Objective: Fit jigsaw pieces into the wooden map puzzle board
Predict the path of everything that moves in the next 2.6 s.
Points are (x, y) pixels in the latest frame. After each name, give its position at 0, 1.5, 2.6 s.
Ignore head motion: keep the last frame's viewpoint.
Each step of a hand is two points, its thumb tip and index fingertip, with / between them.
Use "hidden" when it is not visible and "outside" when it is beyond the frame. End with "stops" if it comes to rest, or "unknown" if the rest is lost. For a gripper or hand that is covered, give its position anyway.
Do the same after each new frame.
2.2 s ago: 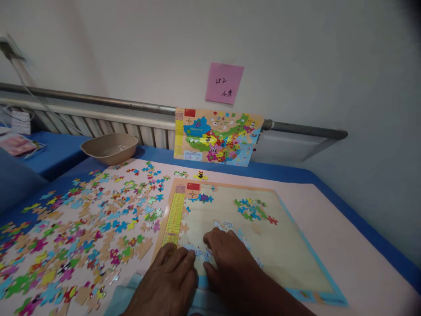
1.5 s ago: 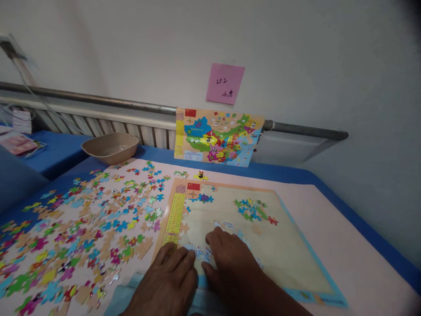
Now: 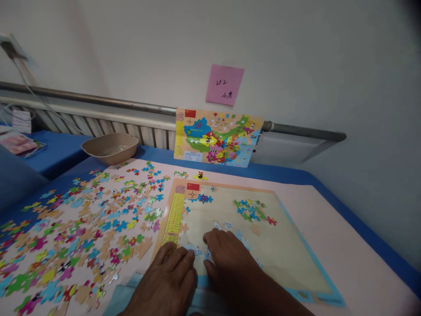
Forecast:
right hand: (216, 260)/(206, 251) (208, 260)/(205, 266) (207, 270)/(204, 267)

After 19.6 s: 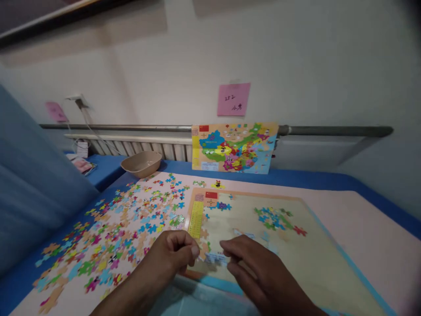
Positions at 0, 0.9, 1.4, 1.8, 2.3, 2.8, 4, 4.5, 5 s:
tan jigsaw piece with red marking: (201, 255) (235, 250) (229, 250) (222, 244) (219, 243) stops
left hand: (202, 250)/(192, 257) (212, 271)/(212, 281) (229, 304)/outside (235, 315)/(222, 281) outside/(222, 275) outside/(220, 272) outside/(219, 272) outside/(220, 273) (220, 287)/(220, 273)
right hand: (230, 257)/(219, 250) (242, 246)/(236, 249) (235, 245)/(233, 248) (225, 241)/(223, 241) (221, 243)/(220, 242) (219, 243)/(219, 241) (218, 243)/(218, 244) (220, 234)/(222, 241) (220, 236)/(223, 244)

